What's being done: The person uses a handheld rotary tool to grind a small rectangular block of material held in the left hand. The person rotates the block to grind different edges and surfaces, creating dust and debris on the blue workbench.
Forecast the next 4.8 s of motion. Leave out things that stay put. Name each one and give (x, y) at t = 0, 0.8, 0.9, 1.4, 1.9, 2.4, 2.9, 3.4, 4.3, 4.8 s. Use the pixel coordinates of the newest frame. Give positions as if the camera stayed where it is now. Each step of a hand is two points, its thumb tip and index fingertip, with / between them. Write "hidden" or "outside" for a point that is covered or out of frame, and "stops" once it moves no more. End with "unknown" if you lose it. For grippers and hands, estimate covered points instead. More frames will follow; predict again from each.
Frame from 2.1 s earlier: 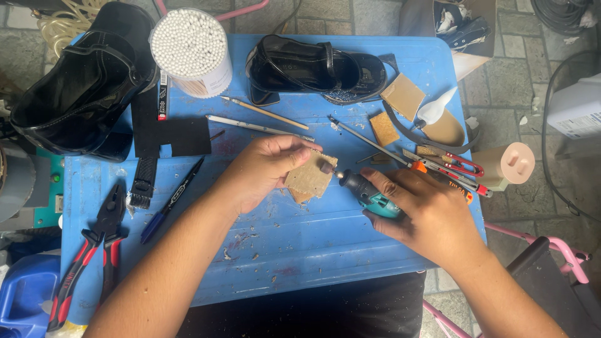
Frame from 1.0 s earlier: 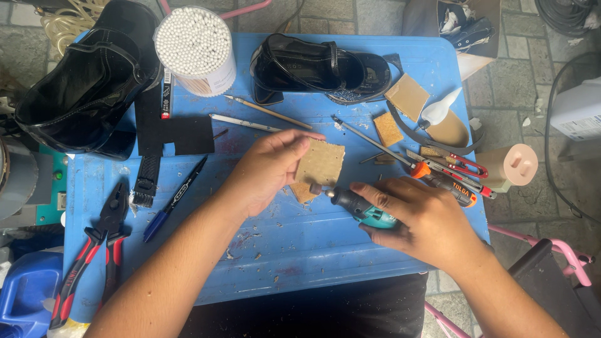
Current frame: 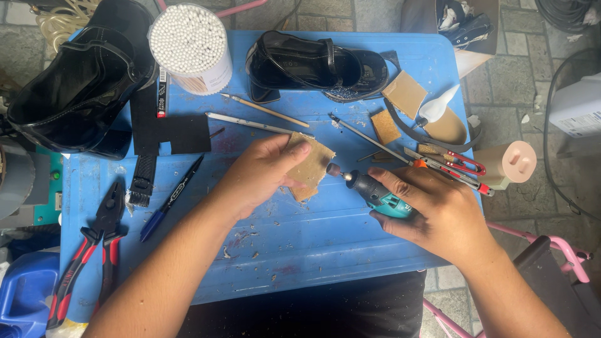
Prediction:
small tan rectangular block: (309, 161) (311, 162) (310, 161) (311, 163) (311, 164) (309, 162) (313, 163) (310, 149) (318, 164) (319, 167)
teal and black rotary tool: (394, 202) (385, 209) (381, 214) (388, 208) (389, 207) (390, 203) (386, 208) (398, 211) (387, 208) (384, 217)
right hand: (376, 219)/(373, 171) (370, 225)/(360, 181) (369, 229)/(356, 187) (371, 223)/(363, 178) (373, 221)/(366, 175) (373, 219)/(368, 170) (371, 222)/(362, 177) (381, 226)/(377, 178) (373, 222)/(364, 179) (374, 230)/(361, 189)

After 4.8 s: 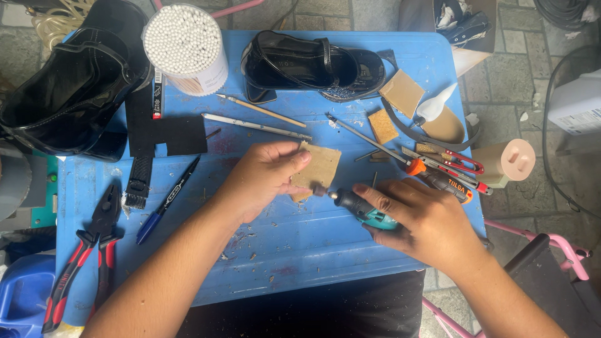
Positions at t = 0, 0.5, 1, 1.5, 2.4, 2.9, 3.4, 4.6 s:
teal and black rotary tool: (381, 216) (383, 206) (374, 217) (373, 222) (380, 212) (382, 205) (374, 206) (375, 205)
right hand: (372, 230)/(358, 189) (371, 221)/(358, 177) (366, 232)/(347, 189) (367, 237)/(346, 195) (367, 228)/(353, 185) (367, 221)/(356, 174) (360, 220)/(347, 177) (362, 220)/(350, 175)

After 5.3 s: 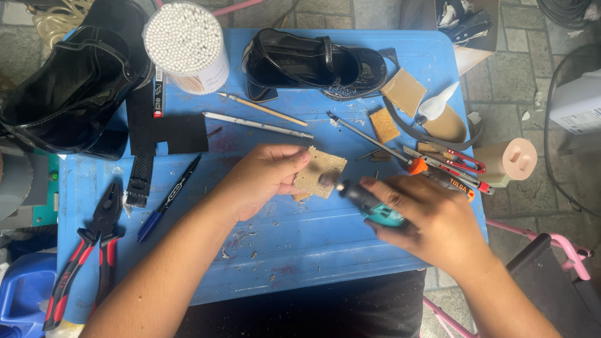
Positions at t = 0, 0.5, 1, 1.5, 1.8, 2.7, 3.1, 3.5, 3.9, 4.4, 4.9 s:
small tan rectangular block: (319, 173) (323, 170) (320, 173) (319, 176) (320, 177) (282, 191) (282, 191) (282, 191) (282, 191) (282, 191) (301, 181)
teal and black rotary tool: (388, 211) (394, 210) (395, 206) (393, 203) (393, 206) (369, 214) (351, 209) (372, 219) (390, 226) (417, 214) (406, 214)
left hand: (305, 153)/(317, 158) (301, 154)/(316, 155) (302, 155)/(315, 155) (303, 159)/(316, 157) (305, 160)/(318, 158) (360, 284)/(347, 240) (366, 292)/(345, 241) (351, 301)/(332, 254) (347, 295)/(325, 248) (343, 291)/(324, 238) (303, 199)/(309, 152)
right hand: (373, 226)/(365, 180) (378, 224)/(373, 181) (378, 220)/(374, 175) (379, 216)/(374, 169) (379, 219)/(373, 171) (384, 192)/(355, 162) (368, 188)/(341, 165) (386, 197)/(363, 169) (391, 220)/(379, 181) (403, 236)/(413, 188) (394, 236)/(403, 179)

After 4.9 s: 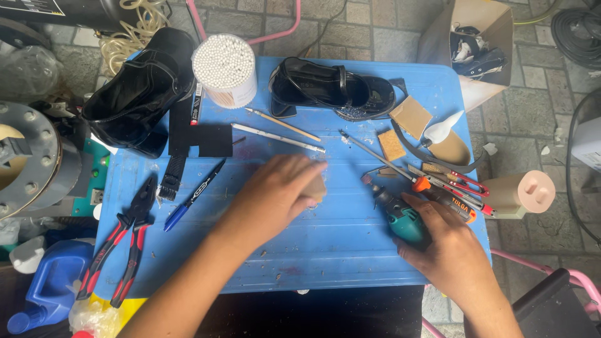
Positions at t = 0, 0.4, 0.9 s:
small tan rectangular block: (311, 183) (314, 163) (298, 172)
left hand: (315, 206)/(322, 164) (319, 184)/(328, 148) (313, 195)/(317, 181)
right hand: (399, 249)/(408, 195) (387, 231)/(395, 183) (319, 178)/(318, 168)

